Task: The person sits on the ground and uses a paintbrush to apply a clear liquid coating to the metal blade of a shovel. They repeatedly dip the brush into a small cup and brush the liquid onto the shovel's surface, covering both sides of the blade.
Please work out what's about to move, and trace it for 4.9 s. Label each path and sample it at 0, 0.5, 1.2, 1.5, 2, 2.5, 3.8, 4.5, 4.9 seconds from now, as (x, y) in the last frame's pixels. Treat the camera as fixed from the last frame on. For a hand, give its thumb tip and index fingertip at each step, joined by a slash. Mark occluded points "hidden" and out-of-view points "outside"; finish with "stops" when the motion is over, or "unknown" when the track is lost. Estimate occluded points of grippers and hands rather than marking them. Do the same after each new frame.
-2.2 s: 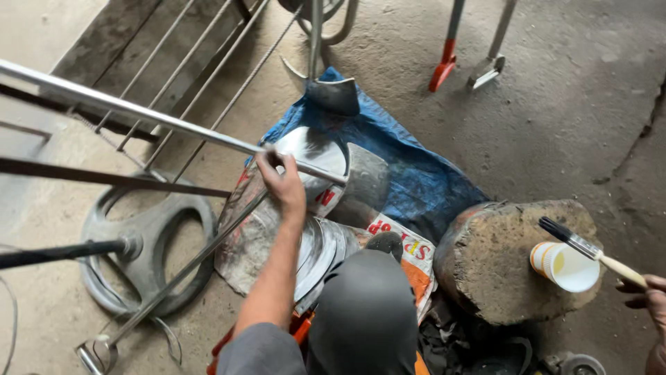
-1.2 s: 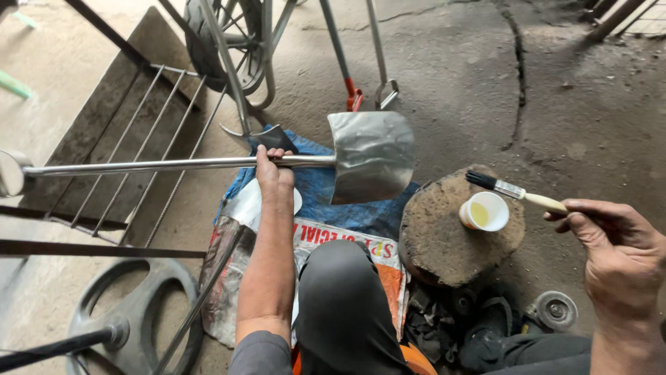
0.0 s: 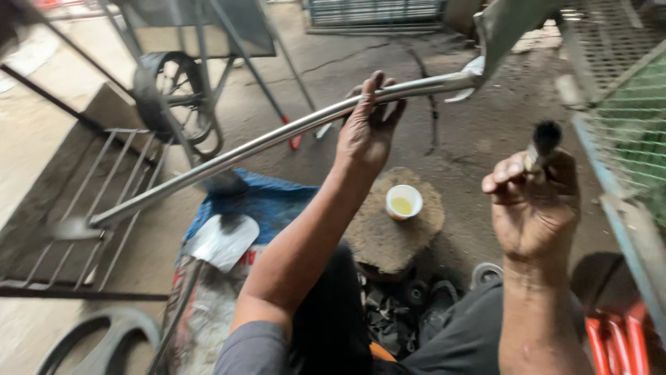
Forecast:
shiny steel shovel with square blade: (312, 121) (315, 152) (248, 161) (240, 163) (302, 175) (298, 176) (303, 177) (305, 181) (306, 186)
paintbrush with cream, red-tipped handle: (539, 158) (619, 148) (594, 166) (537, 163) (433, 195) (419, 197) (400, 195) (395, 198) (393, 190)
left hand: (368, 88)/(363, 88) (358, 128)/(352, 125) (294, 133)/(280, 137) (271, 136)/(267, 137) (249, 148)/(262, 148) (233, 156)/(245, 156) (246, 153)/(258, 155) (249, 155)/(261, 156) (253, 157)/(265, 159)
right hand: (540, 180)/(542, 167) (609, 181)/(603, 171) (626, 188)/(615, 187) (566, 169)/(566, 176) (439, 196)/(442, 191) (418, 196)/(421, 192) (412, 202)/(410, 203) (413, 203)/(408, 204) (412, 194)/(409, 194)

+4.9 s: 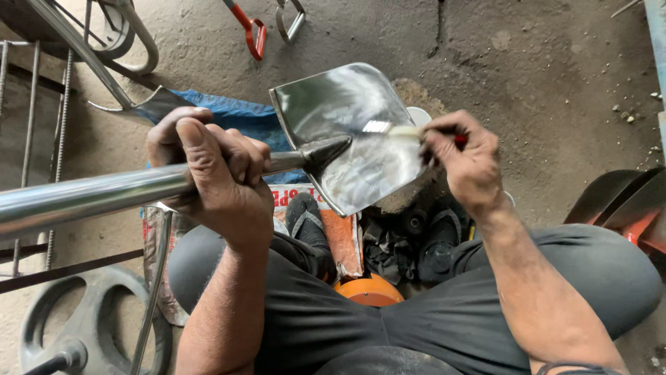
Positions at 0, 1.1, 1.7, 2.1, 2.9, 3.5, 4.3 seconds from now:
shiny steel shovel with square blade: (283, 161) (298, 158) (306, 161) (310, 170) (305, 172) (305, 169) (282, 166)
paintbrush with cream, red-tipped handle: (401, 131) (393, 143) (381, 148) (377, 147) (424, 113) (380, 123) (433, 127)
left hand: (184, 130)/(208, 124) (210, 132)/(232, 123) (226, 128)/(245, 125) (228, 118)/(247, 121) (220, 121)/(238, 122) (204, 129)/(225, 125) (160, 128)/(186, 123)
right hand: (427, 136)/(423, 134) (422, 142)/(418, 141) (417, 137)/(411, 137) (404, 140)/(400, 138) (431, 109)/(432, 113) (400, 130)/(395, 127) (431, 136)/(428, 125)

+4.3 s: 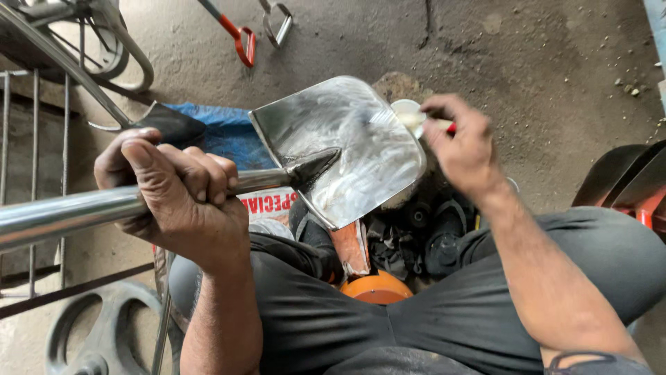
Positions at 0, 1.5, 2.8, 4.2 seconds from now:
shiny steel shovel with square blade: (260, 179) (229, 172) (232, 173) (231, 190)
paintbrush with cream, red-tipped handle: (418, 121) (403, 174) (440, 102) (437, 125)
left hand: (128, 156)/(157, 147) (83, 170)/(121, 158) (103, 163)/(135, 157) (66, 165)/(115, 164)
right hand: (417, 130)/(414, 119) (428, 165)/(428, 162) (452, 94)/(457, 99) (457, 112)/(458, 111)

